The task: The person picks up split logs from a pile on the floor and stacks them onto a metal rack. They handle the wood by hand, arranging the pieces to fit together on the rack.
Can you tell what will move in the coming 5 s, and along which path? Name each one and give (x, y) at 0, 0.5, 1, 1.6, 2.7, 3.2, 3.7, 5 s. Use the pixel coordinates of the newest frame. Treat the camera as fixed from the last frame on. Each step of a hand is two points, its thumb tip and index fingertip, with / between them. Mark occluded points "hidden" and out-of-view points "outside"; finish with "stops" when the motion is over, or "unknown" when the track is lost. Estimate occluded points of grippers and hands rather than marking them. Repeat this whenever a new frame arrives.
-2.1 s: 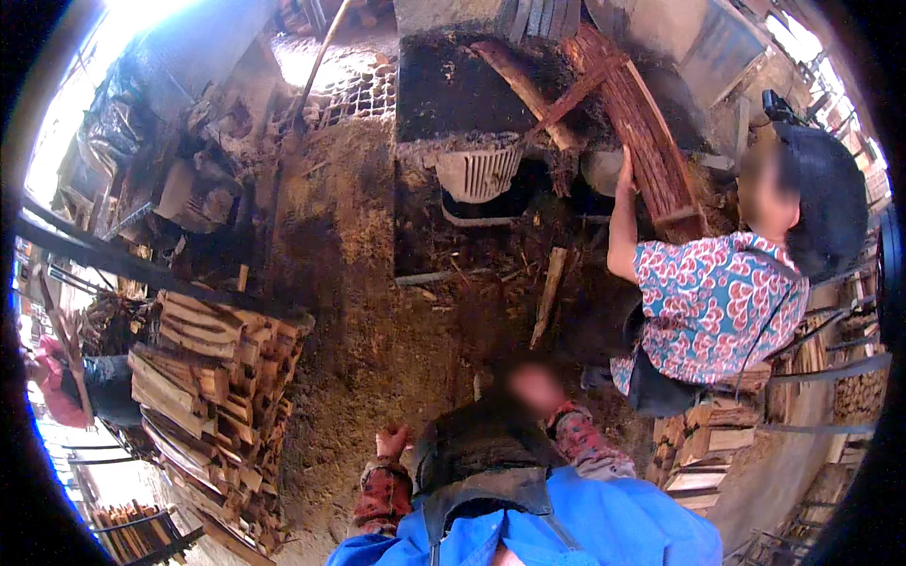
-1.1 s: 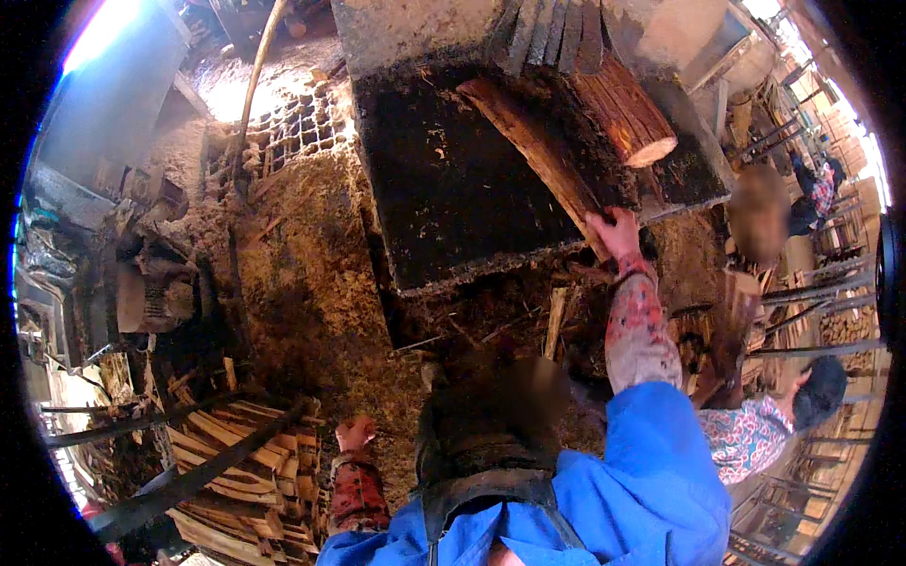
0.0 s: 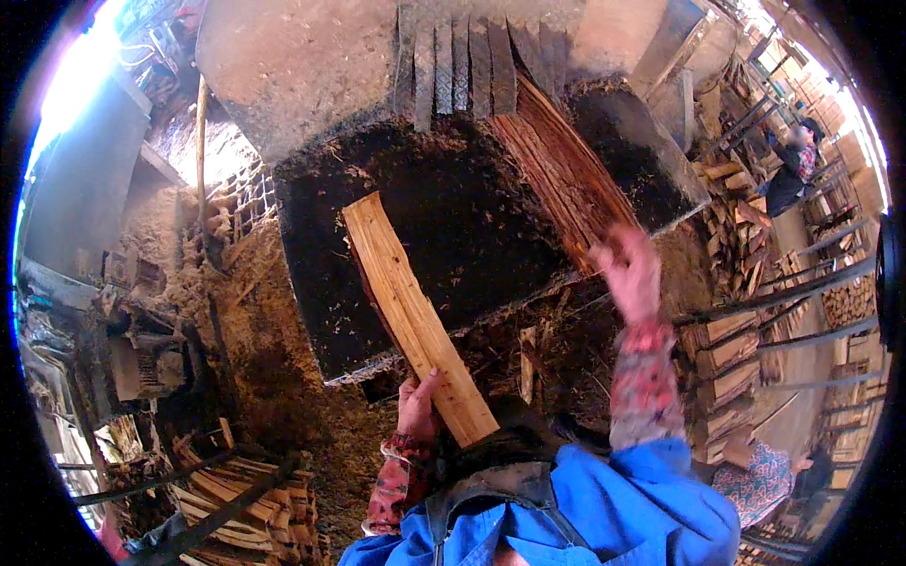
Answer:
pale split wood slab: (416, 318) (414, 318) (405, 323) (376, 286) (313, 201) (322, 190) (308, 183) (334, 187)
dark bark-covered slab: (563, 181) (568, 197) (454, 297) (397, 303) (332, 217) (339, 204) (326, 201) (342, 205)
narrow pale plank: hidden hidden (543, 145) (543, 145) (365, 248) (373, 229) (362, 222) (358, 213)
left hand: (434, 371)/(441, 367) (425, 370)/(429, 376) (404, 378)/(411, 384) (410, 359)/(410, 349) (341, 273)/(329, 264) (333, 257)/(337, 248) (336, 261)/(326, 253) (350, 268)/(350, 257)
right hand: (600, 250)/(614, 231) (618, 249)/(648, 219) (493, 373)/(506, 350) (449, 356)/(457, 333) (360, 316)/(369, 288) (360, 300)/(370, 274) (349, 299)/(360, 270) (357, 313)/(373, 284)

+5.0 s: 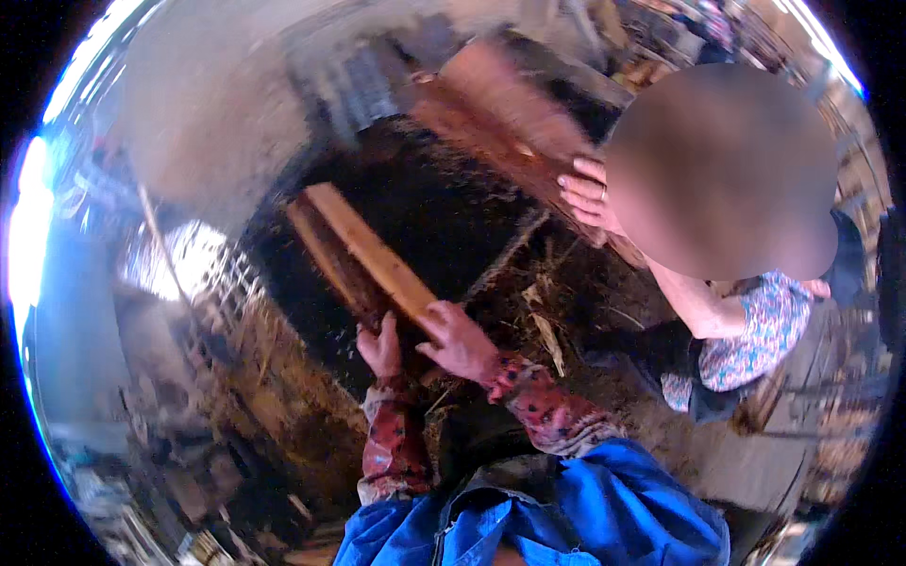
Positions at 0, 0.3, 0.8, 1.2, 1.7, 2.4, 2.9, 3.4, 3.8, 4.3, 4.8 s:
pale split wood slab: (323, 258) (334, 272) (320, 264) (320, 259) hidden hidden hidden hidden hidden hidden hidden
dark bark-covered slab: (347, 266) (363, 279) (348, 269) (348, 267) hidden hidden hidden hidden hidden hidden hidden
reddish bark-covered slab: (488, 149) (488, 149) (482, 242) (382, 255) (358, 267) (353, 255) (343, 263) (350, 261) (355, 259) (352, 267) (343, 264)
wide slab with pale cut face: hidden hidden hidden hidden (436, 209) (432, 206) (370, 229) (388, 236) (397, 235) (393, 240) (403, 240)
bark slab with orange streak: hidden hidden hidden hidden (378, 74) (378, 74) (378, 74) (378, 74) (485, 93) (491, 114) (303, 214)
left hand: (386, 318)/(380, 308) (403, 317)/(393, 312) (387, 310)/(377, 306) (375, 305)/(376, 307) (400, 298)/(382, 304) (394, 288)/(376, 295) (388, 294)/(377, 300) (389, 292)/(379, 296) (390, 295)/(380, 295) (390, 291)/(378, 295) (368, 300)/(373, 303)
right hand: (421, 350)/(421, 317) (470, 279)/(472, 246) (505, 273)/(522, 248) (404, 270)/(407, 248) (427, 282)/(426, 255) (481, 243)/(490, 217) (425, 307)/(413, 270) (451, 268)/(447, 239) (537, 144)/(555, 121) (552, 162)/(565, 142) (439, 280)/(442, 274)

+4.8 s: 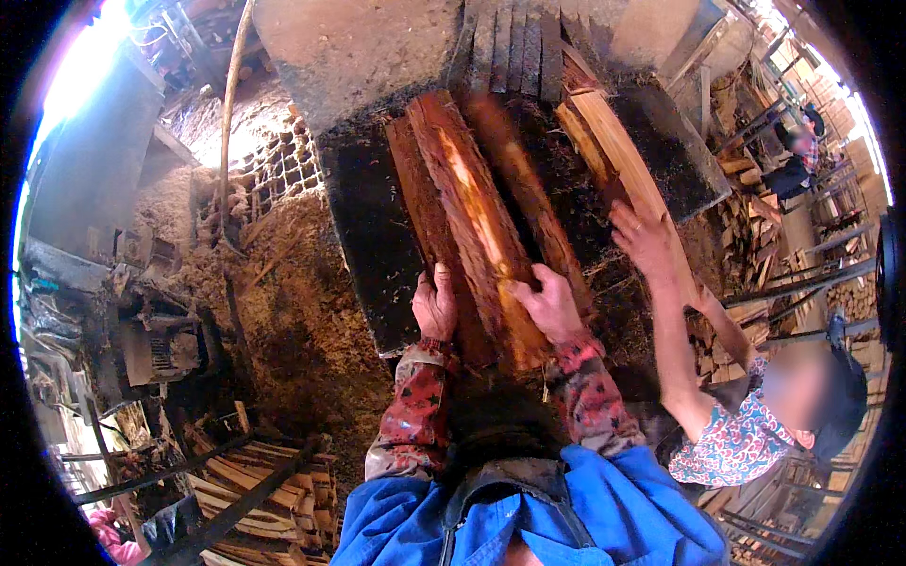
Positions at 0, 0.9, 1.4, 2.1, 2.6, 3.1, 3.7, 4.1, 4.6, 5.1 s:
wide slab with pale cut face: (492, 230) (509, 237) hidden hidden hidden hidden hidden hidden hidden hidden
bark slab with orange streak: (478, 226) (460, 220) (455, 207) (470, 194) (472, 198) (465, 205) (456, 210) (457, 205) (453, 201) (435, 169)
orange-brown bark slab: (532, 195) (537, 215) (481, 224) (486, 222) (486, 221) (485, 224) (477, 225) (486, 221) (485, 216) hidden
bark slab with yellow patches: hidden (600, 119) (600, 119) (607, 129) (619, 138) (628, 147) (585, 160) (537, 188) (539, 181) (479, 144)
left hand: (438, 267)/(437, 268) (465, 266)/(447, 262) (455, 266)/(441, 261) (459, 268)/(442, 261) (460, 270)/(437, 266) (457, 269)/(441, 262) (459, 270)/(442, 264) (465, 267)/(447, 260) (466, 262)/(449, 258) (454, 241)/(441, 241)
right hand: (509, 282)/(513, 277) (556, 275)/(566, 256) (487, 295)/(505, 262) (638, 164)/(657, 154) (650, 184)/(670, 183) (655, 194)/(670, 177) (511, 287)/(518, 268) (548, 272)/(560, 251) (554, 259)/(563, 239) (513, 247)/(517, 219)

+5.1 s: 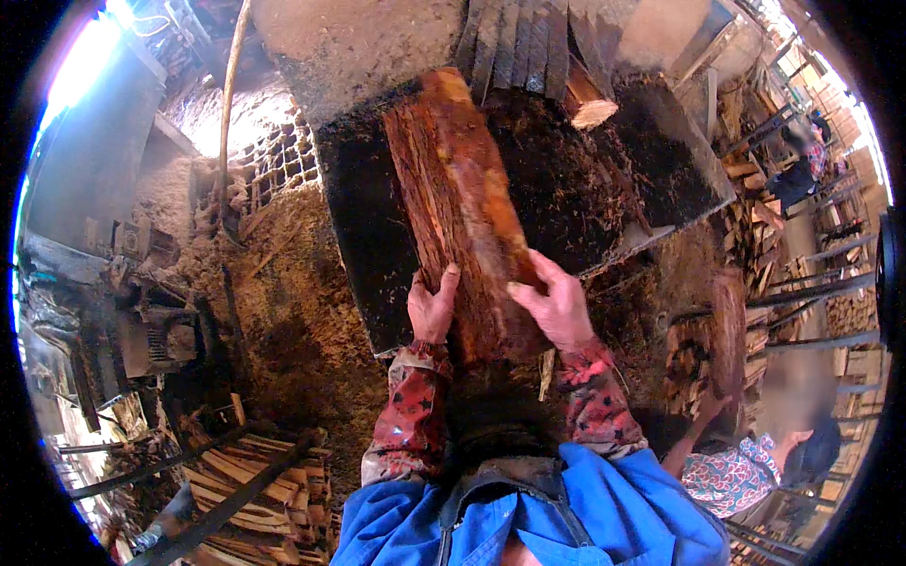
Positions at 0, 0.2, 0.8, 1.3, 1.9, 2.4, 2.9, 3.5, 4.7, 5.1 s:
bark slab with yellow patches: (481, 205) (454, 202) (458, 231) stops
long thin bark-backed slat: hidden (601, 105) (601, 105) (626, 130) (631, 142) (585, 263) (498, 200) (500, 199) (507, 236) (512, 251)
left hand: (454, 267)/(441, 262) (441, 256)/(436, 251) (460, 280)/(441, 271) (461, 289)/(439, 279) (463, 288)/(443, 277) (462, 289)/(441, 278) (464, 287)/(441, 276) (464, 286)/(441, 276) (461, 287)/(445, 276) (459, 287)/(437, 280)
right hand: (514, 284)/(521, 251) (479, 276)/(487, 246) (476, 304)/(483, 274) (615, 178)/(633, 162) (642, 203)/(647, 191) (598, 362)/(600, 355) (519, 333)/(535, 301) (527, 272)/(544, 243) (512, 313)/(530, 281) (619, 181)/(630, 166)

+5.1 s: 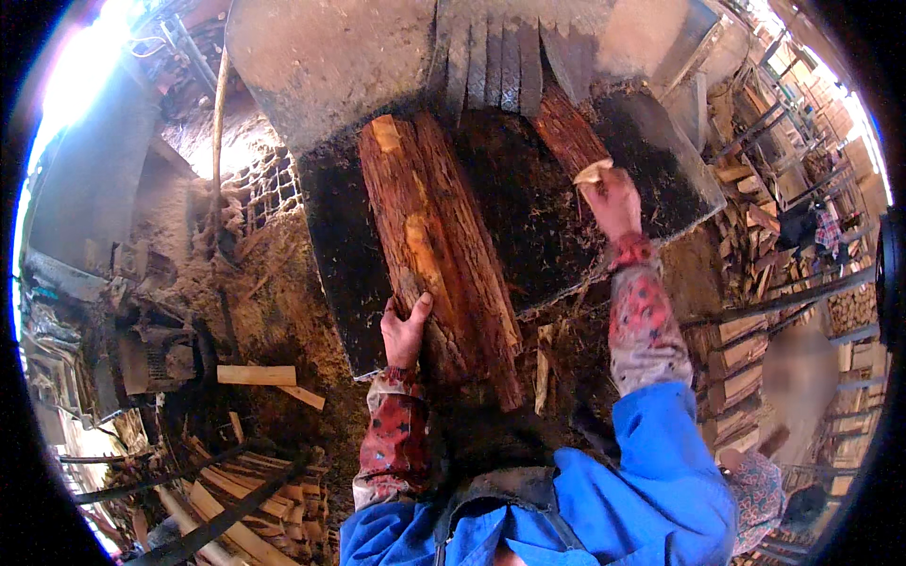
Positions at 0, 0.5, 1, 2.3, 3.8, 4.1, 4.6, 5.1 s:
thin reddish bark strip: (571, 137) (569, 143) (585, 182) (490, 243) (477, 229) (477, 231) (493, 238) (493, 238)
dark red bark slab: hidden hidden hidden hidden (564, 132) (564, 132) (580, 141) (582, 154)
right hand: (582, 186)/(594, 170) (592, 181)/(607, 173) (603, 264)/(606, 255) (510, 292)/(527, 263) (499, 331)/(508, 296) (501, 327)/(503, 297) (596, 162)/(621, 154) (611, 179)/(636, 165)

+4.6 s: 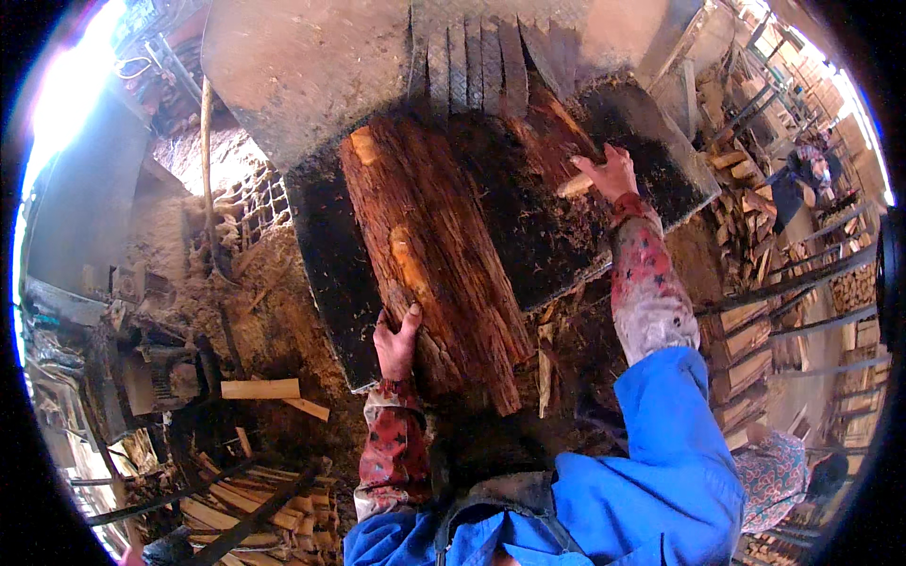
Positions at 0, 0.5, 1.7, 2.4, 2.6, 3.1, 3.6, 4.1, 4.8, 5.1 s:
bark slab with yellow patches: (405, 258) (402, 258) (401, 261) (402, 261) (402, 260) (401, 262) (399, 263) (407, 258) (403, 361) (403, 358)
dark red bark slab: (555, 141) (558, 155) (444, 257) (452, 253) (452, 253) (452, 253) (452, 253) hidden hidden hidden
pale plank with dark knot: hidden hidden (511, 221) (509, 221) (492, 234) (452, 251) (452, 251) (457, 245) (454, 348) (457, 347)
thin pale wood strip: hidden hidden (585, 202) (585, 202) (585, 202) (579, 190) (551, 246) (460, 203) (447, 292) (453, 286)
left hand: (414, 306)/(399, 301) (413, 307)/(399, 302) (411, 308)/(399, 301) (411, 310)/(399, 303) (413, 310)/(399, 303) (409, 308)/(396, 302) (410, 311)/(396, 304) (418, 307)/(402, 303) (394, 406)/(404, 396) (391, 399)/(412, 389)
right hand: (575, 161)/(600, 151) (592, 177)/(616, 160) (510, 323)/(511, 313) (538, 309)/(549, 285) (518, 343)/(532, 310) (608, 260)/(626, 224) (577, 325)/(589, 302) (477, 238)/(482, 225) (501, 345)/(506, 351) (501, 331)/(503, 339)

